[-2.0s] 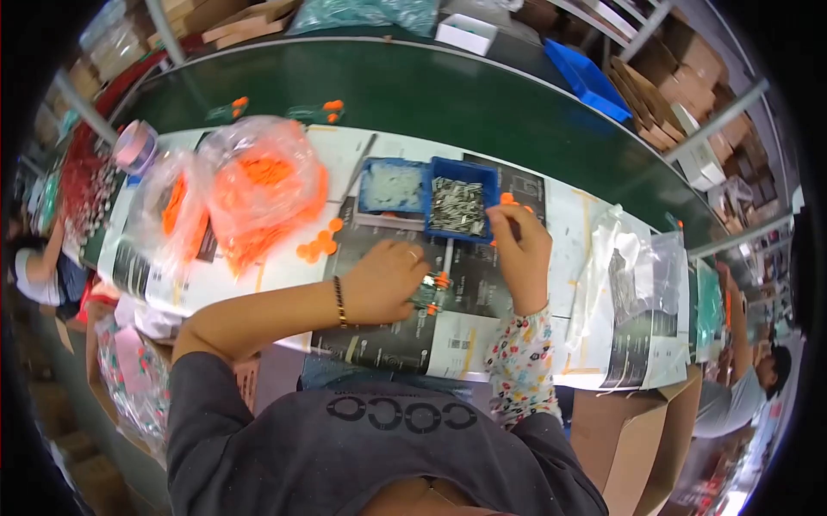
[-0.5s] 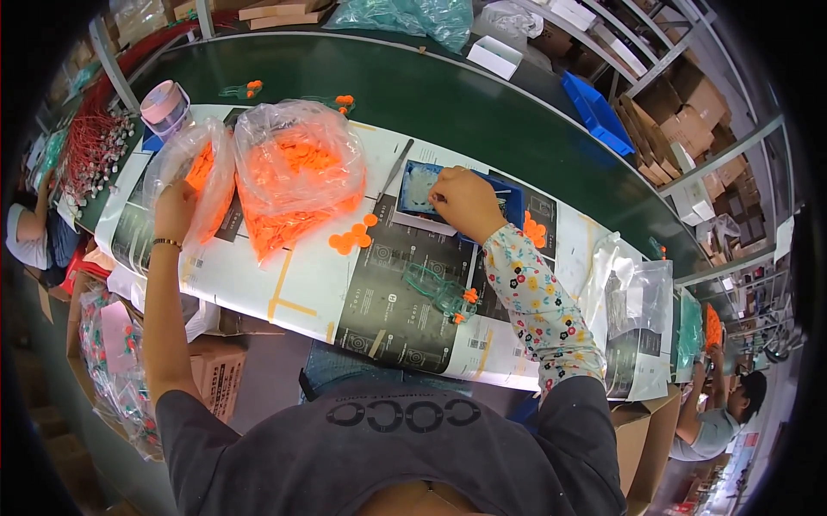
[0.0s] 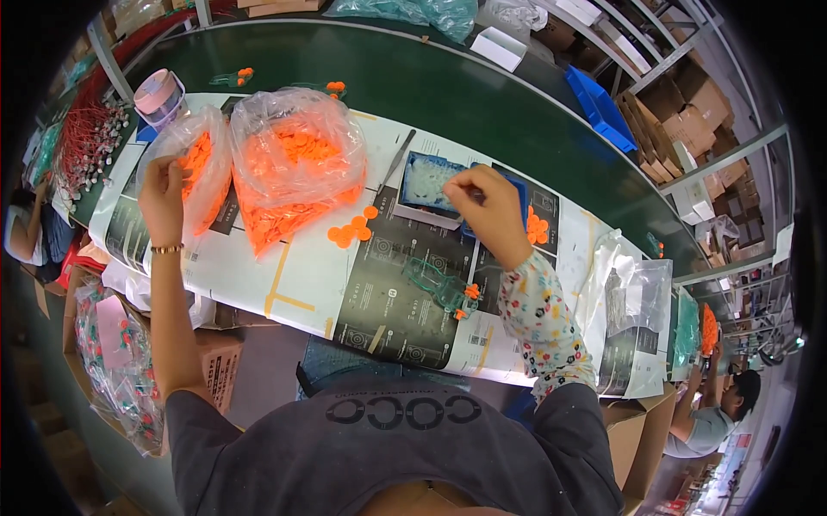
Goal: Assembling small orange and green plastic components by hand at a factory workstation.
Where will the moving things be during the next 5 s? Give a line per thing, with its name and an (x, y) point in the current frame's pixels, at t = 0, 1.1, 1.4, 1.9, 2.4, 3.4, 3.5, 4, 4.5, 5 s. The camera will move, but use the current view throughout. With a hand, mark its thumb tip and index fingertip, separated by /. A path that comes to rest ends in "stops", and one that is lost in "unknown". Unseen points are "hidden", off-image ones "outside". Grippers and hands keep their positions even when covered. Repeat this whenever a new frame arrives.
orange plastic disc: hidden (424, 254) (433, 262) (436, 278) (449, 255) (454, 261) (448, 261) (451, 297) (467, 288) (457, 284)
orange plastic disc: hidden hidden hidden hidden (383, 186) (448, 256) (441, 257) (449, 292) (466, 283) (455, 281)
small metal pin: hidden (434, 256) (439, 262) (446, 259) (453, 256) hidden hidden hidden hidden hidden
small dark-handled screwdriver: (477, 196) (471, 284) (477, 285) (480, 289) (487, 278) (476, 301) (474, 296) (493, 310) (490, 291) hidden
left hand: (175, 168)/(176, 161) (407, 251)/(420, 245) (419, 263)/(422, 256) (295, 135)/(293, 131) (370, 184)/(371, 183) (443, 272)/(440, 261) (438, 271)/(434, 257) (443, 308)/(448, 283) (443, 309)/(459, 260) (443, 305)/(451, 261)
right hand: (448, 190)/(449, 192) (444, 262)/(445, 255) (443, 269)/(444, 267) (446, 271)/(445, 274) (455, 258)/(455, 261) (450, 268)/(459, 270) (450, 269)/(460, 266) (457, 307)/(464, 293) (471, 289)/(475, 281) (454, 279)/(469, 281)

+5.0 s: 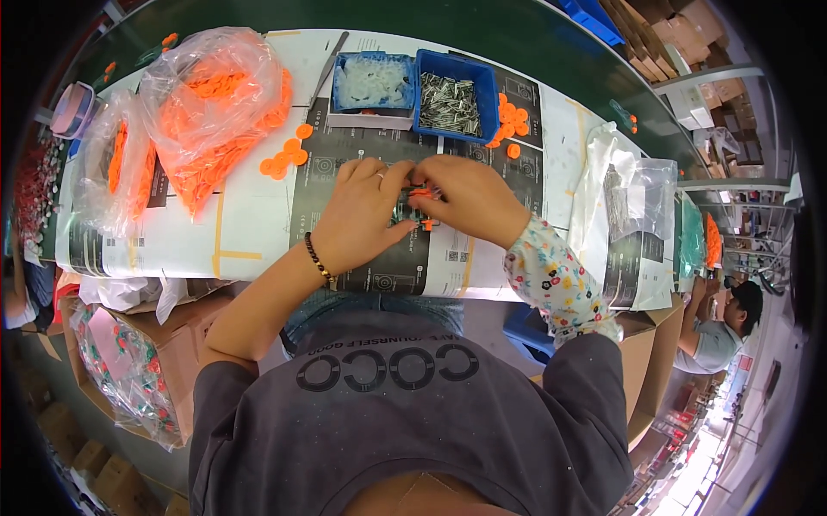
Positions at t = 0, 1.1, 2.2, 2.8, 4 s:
translucent green plastic body with orange fittings: (410, 210) (413, 213) (347, 3) (290, 13) (290, 13)
translucent green plastic body with orange fittings: (624, 117) (624, 117) (624, 117) (624, 117) (595, 97)
orange plastic disc: (421, 195) (424, 196) outside (320, 8) (320, 8)
left hand: (410, 221)/(410, 167) (411, 231)/(415, 196) (337, 13)/outside (106, 109)/(106, 99) (131, 159)/(131, 159)
right hand: (418, 189)/(437, 188) (486, 161)/(470, 204) (445, 151)/(461, 168) (455, 158)/(468, 177) (575, 91)/(575, 82)

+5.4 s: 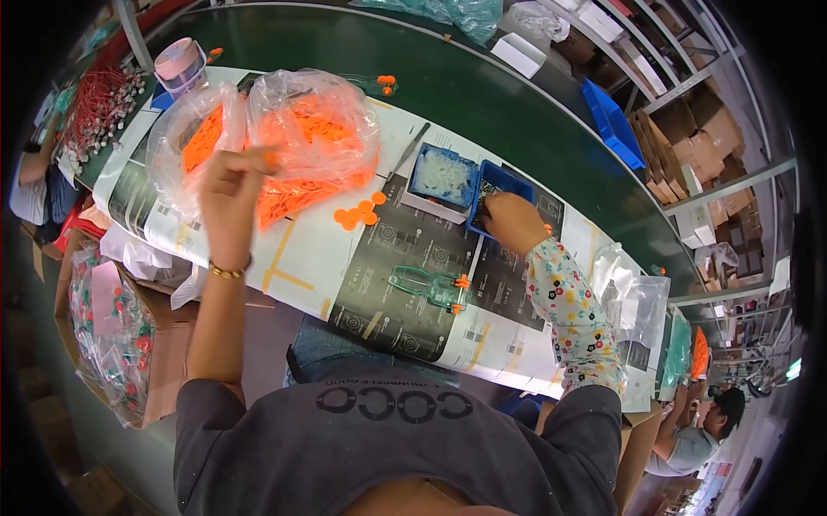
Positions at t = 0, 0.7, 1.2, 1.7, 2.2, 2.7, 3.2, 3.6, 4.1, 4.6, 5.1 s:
orange plastic disc: (271, 159) (447, 285) (424, 250) (419, 242) (386, 236) (391, 214) (419, 222) (419, 223) (476, 254) (481, 246) (494, 239)
small metal pin: hidden hidden hidden hidden (427, 162) (418, 196) (430, 222) (425, 225) (484, 253) hidden hidden
small dark-handled screwdriver: hidden hidden hidden hidden hidden (468, 206) (474, 248) (465, 252) (526, 274) hidden hidden
left hand: (259, 167)/(260, 165) (443, 296)/(444, 285) (422, 261)/(423, 243) (410, 249)/(413, 234) (381, 246)/(378, 231) (381, 219)/(383, 209) (401, 224)/(410, 218) (412, 231)/(411, 209) (294, 119)/(294, 114) (289, 116)/(288, 120) (304, 115)/(314, 106)
right hand: (485, 217)/(491, 212) (491, 220)/(492, 216) (484, 219)/(483, 214) (445, 224)/(447, 217) (431, 165)/(433, 160) (433, 194)/(433, 188) (439, 226)/(439, 218) (434, 231)/(435, 224) (486, 259)/(483, 251) (491, 249)/(486, 243) (502, 238)/(501, 245)

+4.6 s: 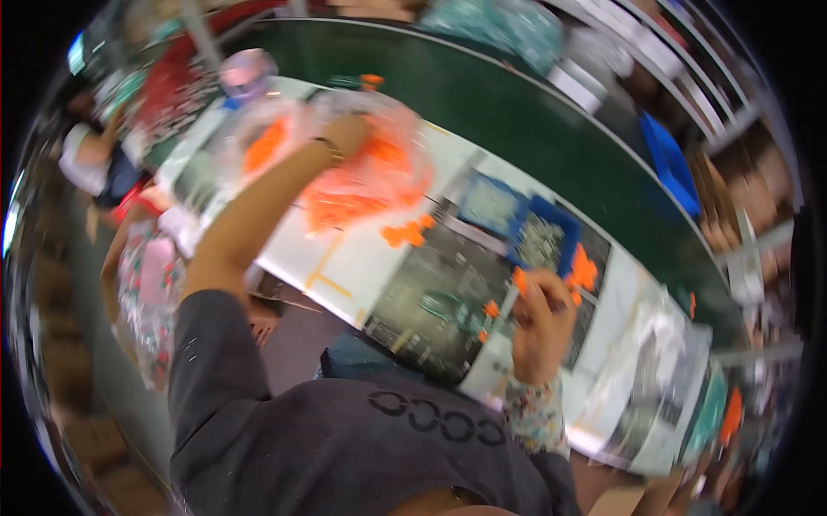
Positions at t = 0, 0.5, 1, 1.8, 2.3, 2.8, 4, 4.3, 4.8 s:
translucent green plastic body with orange fittings: (459, 313) (459, 313) (459, 313) (459, 313) (459, 313) (459, 313) (477, 325) stops
orange plastic disc: (519, 280) (524, 283) (518, 292) (475, 274) (467, 274) (469, 303) (490, 309) stops
orange plastic disc: hidden hidden (507, 274) (476, 277) (472, 277) (474, 303) (491, 308) (494, 309) hidden
left hand: (360, 132)/(359, 135) (373, 133)/(383, 125) (498, 279)/(493, 269) (464, 273)/(472, 269) (459, 270)/(467, 268) (466, 289)/(472, 292) (479, 331)/(497, 280) (471, 334)/(489, 306) (469, 332)/(486, 308)
right hand: (529, 284)/(526, 277) (543, 275)/(541, 282) (539, 288)/(540, 297) (491, 285)/(494, 277) (482, 291)/(487, 281) (478, 313)/(480, 292) (486, 315)/(495, 309) (568, 300)/(539, 325) (540, 290)/(515, 316)

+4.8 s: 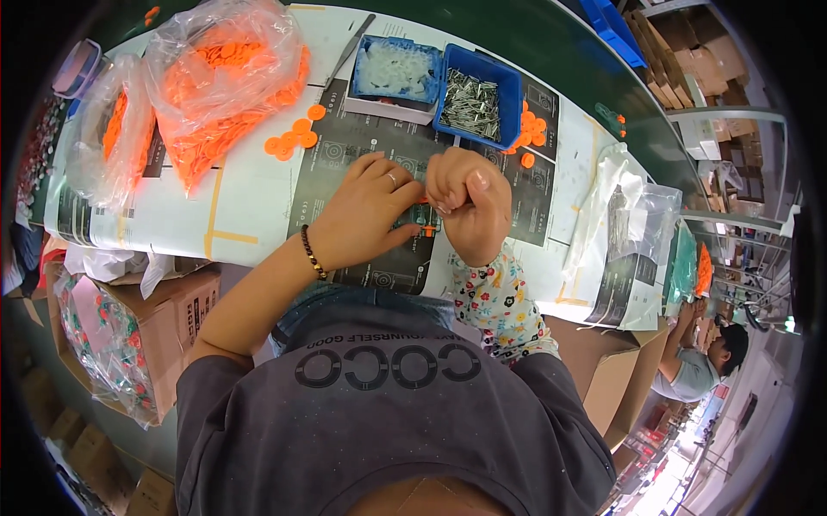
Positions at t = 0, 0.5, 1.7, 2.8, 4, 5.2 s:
translucent green plastic body with orange fittings: (421, 219) (418, 215) (452, 4) outside stops
translucent green plastic body with orange fittings: (610, 119) (610, 119) (610, 119) (610, 119) (584, 81) (398, 212)
orange plastic disc: (425, 200) (429, 192) outside outside stops
left hand: (410, 228)/(422, 195) (415, 228)/(423, 196) (414, 21)/outside (424, 137)/(434, 129) (238, 113)/(245, 95) (125, 124)/(127, 118)
right hand: (492, 163)/(464, 202) (506, 196)/(469, 224) (581, 156)/(557, 175) (471, 155)/(482, 171) (563, 86)/(567, 74) (454, 112)/(458, 108)

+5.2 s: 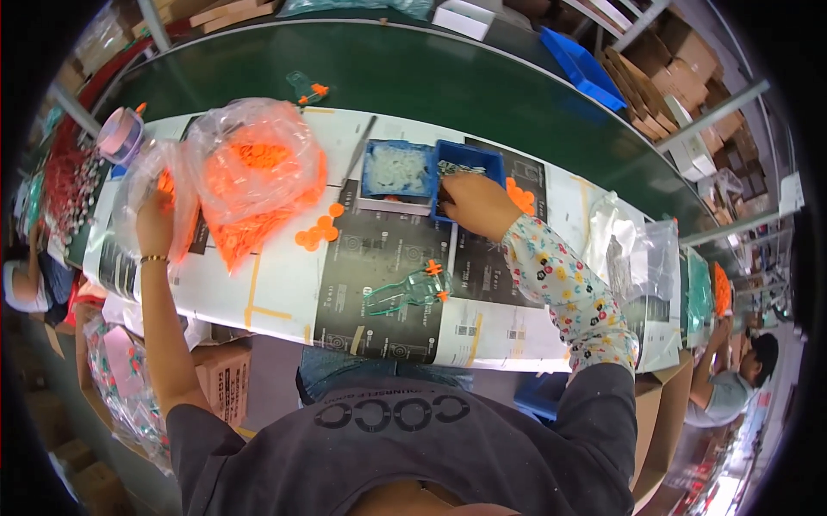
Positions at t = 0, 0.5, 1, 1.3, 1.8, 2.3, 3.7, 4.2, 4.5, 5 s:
orange plastic disc: hidden hidden hidden hidden (343, 244) (379, 230) (417, 246) (413, 250) (418, 256) (425, 275)
orange plastic disc: hidden hidden hidden hidden hidden hidden (340, 184) (405, 244) (413, 250) (424, 269)
small metal pin: hidden hidden hidden hidden (392, 172) (385, 237) (423, 247) hidden hidden hidden
small dark-handled screwdriver: hidden hidden hidden hidden hidden (431, 260) (464, 260) (451, 284) (457, 282) (474, 274)
left hand: (165, 204)/(167, 199) (166, 208)/(168, 202) (159, 216)/(159, 208) (166, 194)/(171, 192) (322, 239)/(330, 245) (362, 235)/(365, 238) (328, 187)/(327, 183) (397, 256)/(391, 250) (408, 268)/(401, 255) (425, 293)/(422, 263)
right hand: (447, 200)/(451, 195) (464, 202)/(462, 199) (479, 200)/(480, 196) (420, 170)/(425, 173) (400, 175)/(405, 175) (397, 238)/(402, 233) (422, 243)/(423, 240) (420, 254)/(424, 254) (422, 262)/(433, 254) (437, 280)/(439, 264)

